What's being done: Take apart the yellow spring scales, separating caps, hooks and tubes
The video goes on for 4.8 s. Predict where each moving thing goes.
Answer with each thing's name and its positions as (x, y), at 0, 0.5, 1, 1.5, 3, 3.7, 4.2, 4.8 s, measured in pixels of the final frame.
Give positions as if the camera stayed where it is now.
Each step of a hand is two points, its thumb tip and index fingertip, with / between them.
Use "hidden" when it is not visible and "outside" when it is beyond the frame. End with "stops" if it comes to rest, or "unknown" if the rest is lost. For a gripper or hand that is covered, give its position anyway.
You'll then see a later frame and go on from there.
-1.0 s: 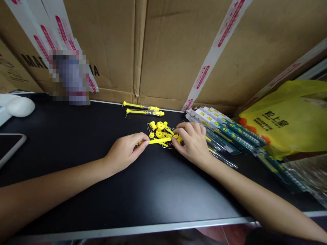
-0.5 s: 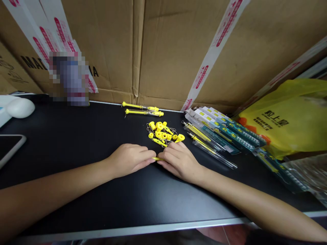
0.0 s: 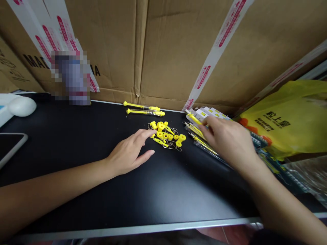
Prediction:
yellow plunger rod with spring: (200, 124) (202, 154) (201, 149) (207, 155) stops
yellow spring scale: (146, 112) (146, 112) (146, 112) (146, 112) (146, 111) (147, 147) (142, 152) (141, 153)
small yellow end cap: (163, 114) (163, 114) (163, 114) (163, 114) (162, 112) (170, 150) (166, 157) (166, 161)
left hand: (152, 151)/(156, 133) (153, 152)/(157, 139) (152, 153)/(157, 143) (149, 144)/(153, 139) (145, 115)/(146, 111) (143, 147)/(156, 136) (149, 157)/(156, 149) (147, 159)/(154, 153)
right hand: (199, 128)/(203, 130) (208, 155)/(209, 157) (199, 147)/(203, 147) (157, 171)/(167, 177) (181, 150)/(188, 153) (170, 150)/(175, 158) (167, 153)/(171, 158) (160, 144)/(164, 123)

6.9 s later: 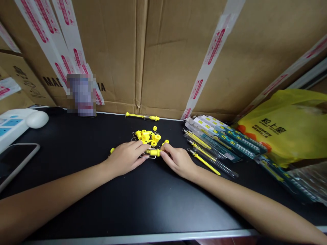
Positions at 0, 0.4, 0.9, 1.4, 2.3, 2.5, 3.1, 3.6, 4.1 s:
right hand: (161, 153)/(162, 156) (161, 153)/(161, 156) (161, 154)/(162, 158) (161, 158)/(161, 159) (158, 164)/(162, 162) (158, 161)/(163, 165) stops

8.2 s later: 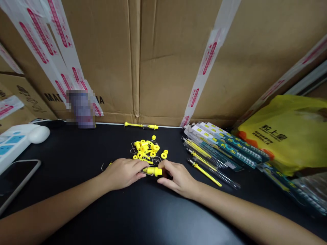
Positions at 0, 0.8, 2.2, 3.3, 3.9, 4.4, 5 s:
right hand: (157, 179)/(161, 175) (157, 170)/(162, 175) (159, 173)/(160, 171) (157, 177)/(161, 172) stops

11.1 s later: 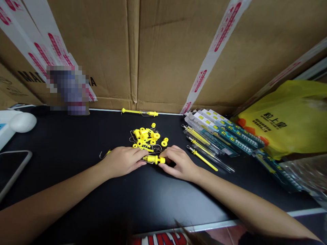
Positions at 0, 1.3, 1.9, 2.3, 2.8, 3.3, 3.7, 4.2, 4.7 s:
yellow spring scale: (136, 157) (135, 157) (135, 157) (137, 157) (142, 158) (143, 154) stops
small yellow end cap: (163, 161) (161, 147) (161, 147) (161, 147) (161, 147) (161, 147) (161, 147) (161, 147) hidden
left hand: (144, 162)/(146, 155) (144, 161)/(146, 156) (144, 162)/(146, 156) (144, 163)/(149, 153) (137, 158)/(152, 151) (141, 157)/(153, 150) (141, 159)/(158, 154) (140, 160)/(158, 152) (141, 158)/(155, 148)
right hand: (160, 165)/(161, 161) (167, 149)/(164, 147) (163, 158)/(163, 156) (158, 168)/(159, 161) (162, 162)/(163, 159) (161, 161)/(164, 167) (161, 165)/(155, 167) (162, 166)/(158, 166) (166, 161)/(165, 160)

